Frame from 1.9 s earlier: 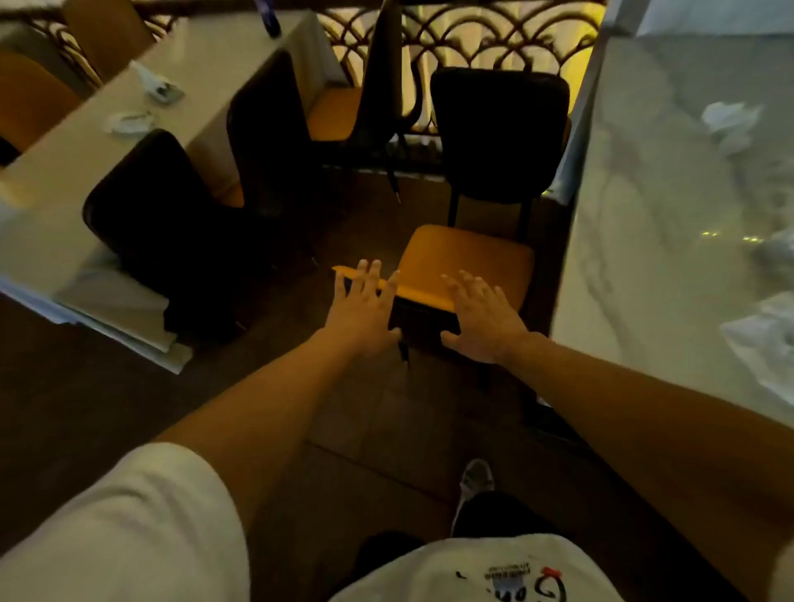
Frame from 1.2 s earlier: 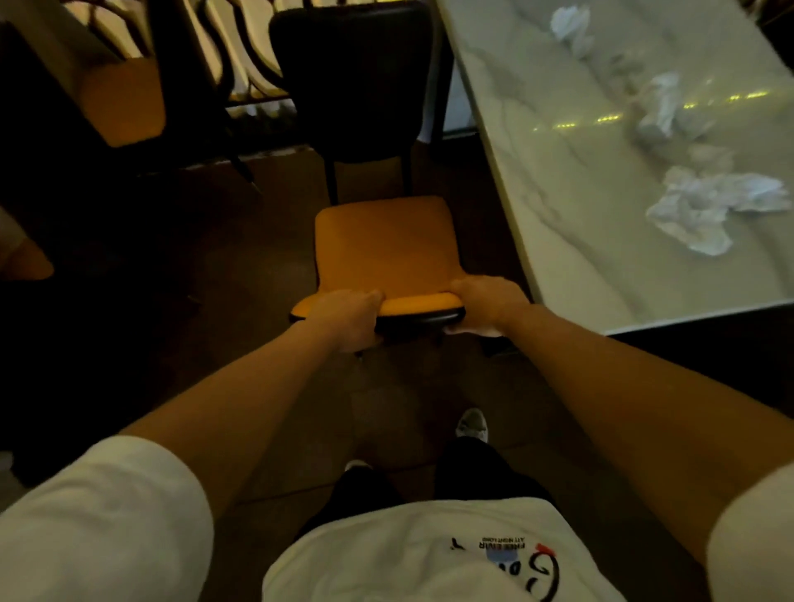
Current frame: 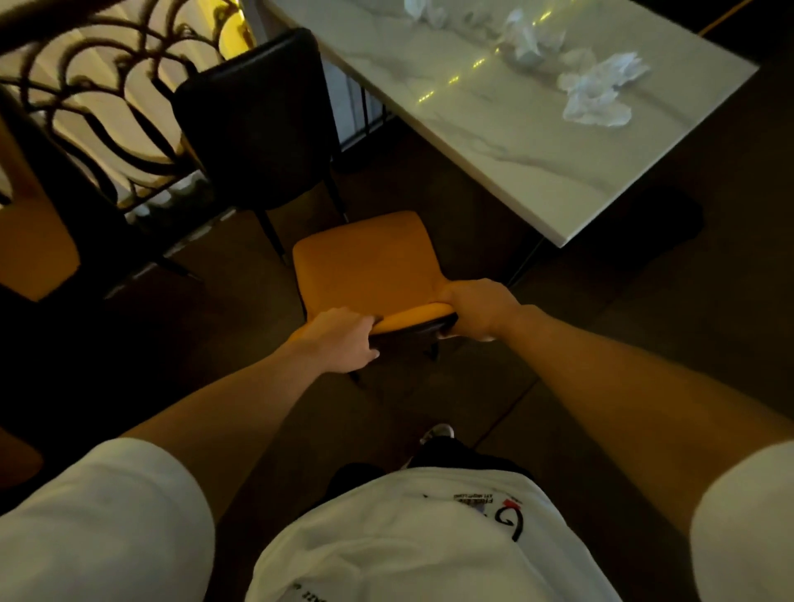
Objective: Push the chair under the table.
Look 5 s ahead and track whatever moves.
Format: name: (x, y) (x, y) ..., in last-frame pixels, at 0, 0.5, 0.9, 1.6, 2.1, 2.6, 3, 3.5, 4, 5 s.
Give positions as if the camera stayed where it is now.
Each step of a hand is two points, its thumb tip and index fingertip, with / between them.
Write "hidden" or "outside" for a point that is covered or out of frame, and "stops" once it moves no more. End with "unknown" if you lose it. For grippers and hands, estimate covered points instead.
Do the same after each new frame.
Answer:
orange chair with black back: (375, 292) (337, 283) (310, 294) (292, 273) (286, 258) (326, 229) (366, 208) (401, 190) (428, 181) (451, 181)
left hand: (378, 348)/(371, 336) (319, 340)/(322, 325) (260, 338)/(290, 313) (221, 288)/(257, 277) (211, 274)/(241, 268) (261, 240)/(286, 234) (311, 210)/(335, 203) (359, 180)/(384, 171) (405, 150)/(423, 142) (423, 140)/(443, 128)
right hand: (435, 338)/(432, 318) (382, 342)/(390, 322) (315, 362)/(334, 350) (259, 330)/(279, 324) (238, 316)/(274, 299) (291, 274)/(316, 260) (341, 241)/(360, 229) (389, 202)/(407, 195) (437, 175)/(454, 170) (455, 159)/(479, 157)

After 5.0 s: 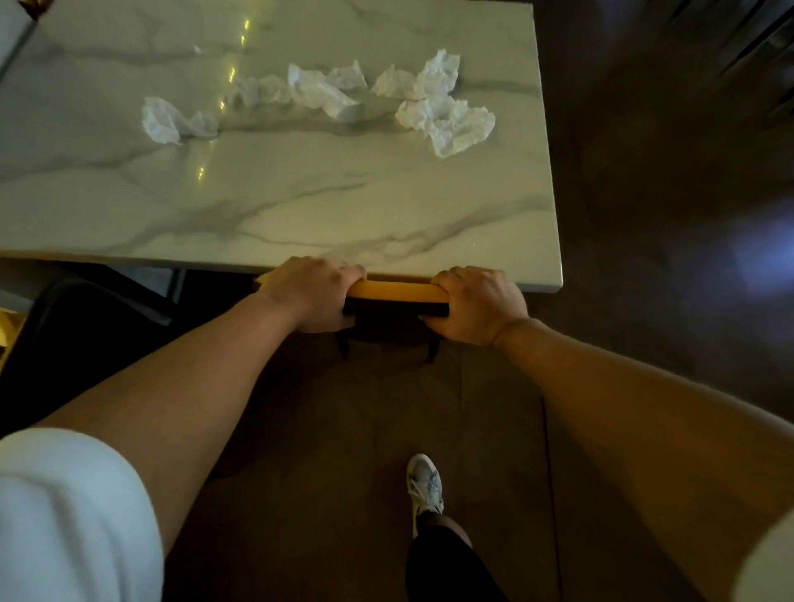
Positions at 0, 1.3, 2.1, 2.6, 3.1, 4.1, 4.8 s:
orange chair with black back: (68, 348) (68, 348) (88, 409) (93, 406) (157, 399) (168, 404) (167, 408)
left hand: (359, 314)/(366, 278) outside outside outside (0, 599)/outside outside outside
right hand: (421, 311)/(435, 282) (50, 438)/outside (62, 377)/(31, 365) (82, 410)/(54, 395) (98, 514)/(87, 493) (103, 572)/(98, 533) (68, 595)/(67, 559)

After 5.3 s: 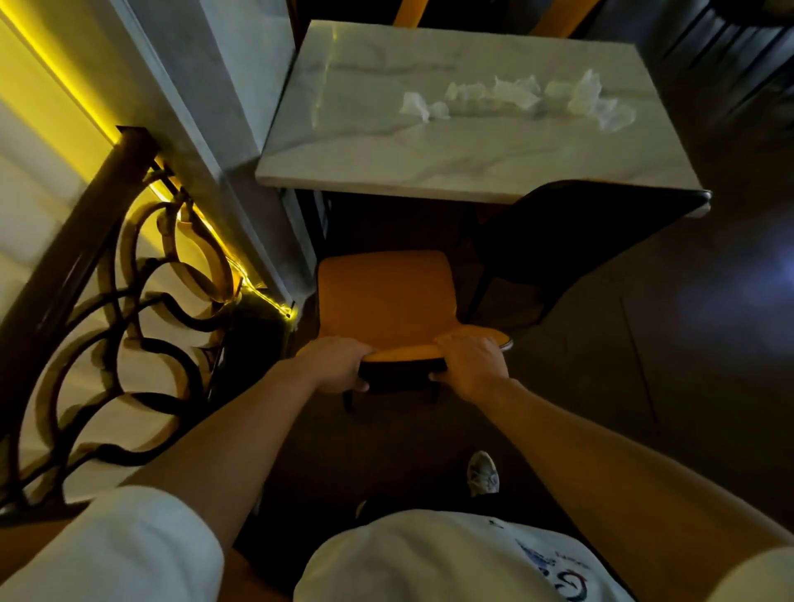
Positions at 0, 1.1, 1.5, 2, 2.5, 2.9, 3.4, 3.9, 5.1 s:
orange chair with black back: (390, 323) (384, 296) (383, 275) (384, 257) (387, 234) (388, 217) (388, 198) (385, 175) (397, 171)
left hand: (368, 385)/(383, 368) (358, 350)/(371, 320) (359, 325)/(369, 294) (362, 300)/(372, 274) (366, 270)/(375, 250) (368, 244)/(376, 227) (368, 212)/(374, 199) (364, 180)/(368, 173) (403, 167)/(395, 149)
right hand: (432, 372)/(437, 349) (400, 354)/(411, 329) (398, 326)/(409, 301) (400, 302)/(410, 278) (402, 271)/(413, 254) (403, 244)/(413, 229) (401, 210)/(414, 202) (398, 182)/(411, 173) (410, 177)/(413, 168)

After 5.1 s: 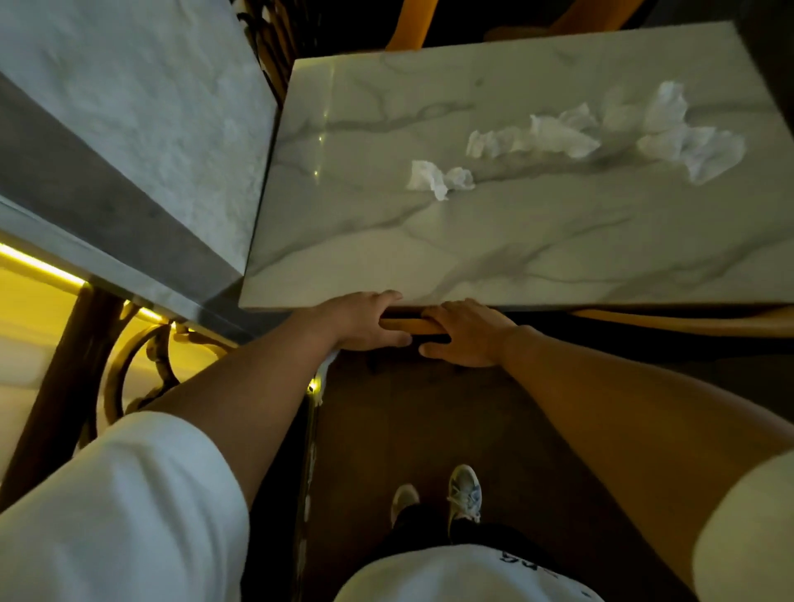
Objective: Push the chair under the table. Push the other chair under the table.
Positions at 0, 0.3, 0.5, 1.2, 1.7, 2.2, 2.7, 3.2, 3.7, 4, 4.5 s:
orange chair with black back: (403, 333) (436, 331) (436, 331) hidden hidden hidden hidden hidden hidden hidden hidden
left hand: (411, 336)/(399, 289) (467, 297)/(447, 252) (553, 280)/(536, 226) outside outside outside outside outside outside outside outside
right hand: (421, 346)/(426, 311) (510, 318)/(523, 275) (594, 319)/(625, 275) outside outside outside outside outside outside outside outside

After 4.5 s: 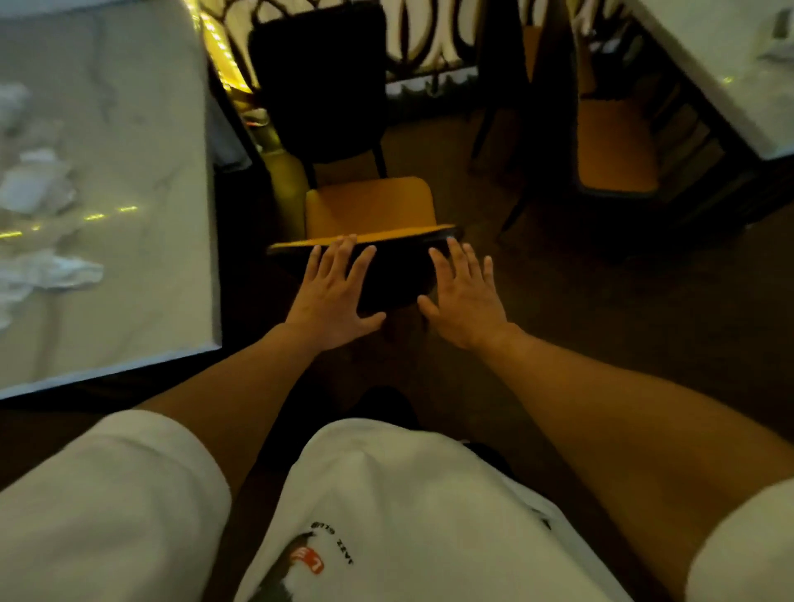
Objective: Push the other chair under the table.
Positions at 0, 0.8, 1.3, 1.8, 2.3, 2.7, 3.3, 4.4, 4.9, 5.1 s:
orange chair with black back: (370, 238) (372, 233) (370, 235) (381, 245) (373, 213) (367, 196) (389, 187) (331, 187) (313, 188) (306, 190)
left hand: (382, 316)/(367, 247) (346, 264)/(347, 233) (346, 265)/(346, 241) (407, 276)/(391, 255) (425, 215)/(402, 189) (424, 180)/(405, 160) (459, 162)/(435, 156) (389, 151)/(356, 151) (366, 150)/(334, 153) (358, 153)/(325, 155)
right hand: (419, 294)/(436, 248) (388, 267)/(387, 242) (391, 263)/(389, 246) (441, 250)/(424, 237) (441, 181)/(423, 172) (437, 149)/(411, 147) (454, 121)/(432, 129) (382, 120)/(361, 127) (360, 122)/(338, 128) (351, 124)/(329, 130)

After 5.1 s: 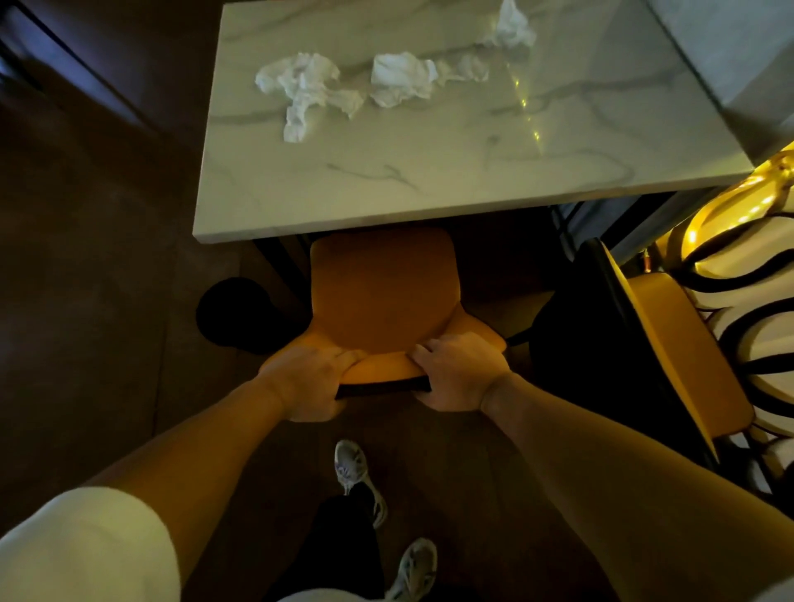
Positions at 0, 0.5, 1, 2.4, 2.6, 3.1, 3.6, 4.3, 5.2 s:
orange chair with black back: (385, 323) (378, 292) (374, 268) (356, 229) (353, 222) (351, 216) (354, 219) (398, 207) hidden
left hand: (357, 393)/(369, 344) (354, 346)/(367, 299) (352, 304)/(363, 263) (334, 248)/(345, 221) (330, 243)/(341, 217) (327, 241)/(339, 216) (337, 250)/(341, 221) (593, 315)/(654, 286) (611, 331)/(640, 330)
right hand: (404, 385)/(410, 352) (398, 339)/(399, 305) (391, 296)/(393, 265) (374, 239)/(376, 216) (371, 234)/(375, 213) (369, 230)/(375, 209) (389, 240)/(386, 201) (643, 363)/(711, 336) (630, 372)/(652, 381)

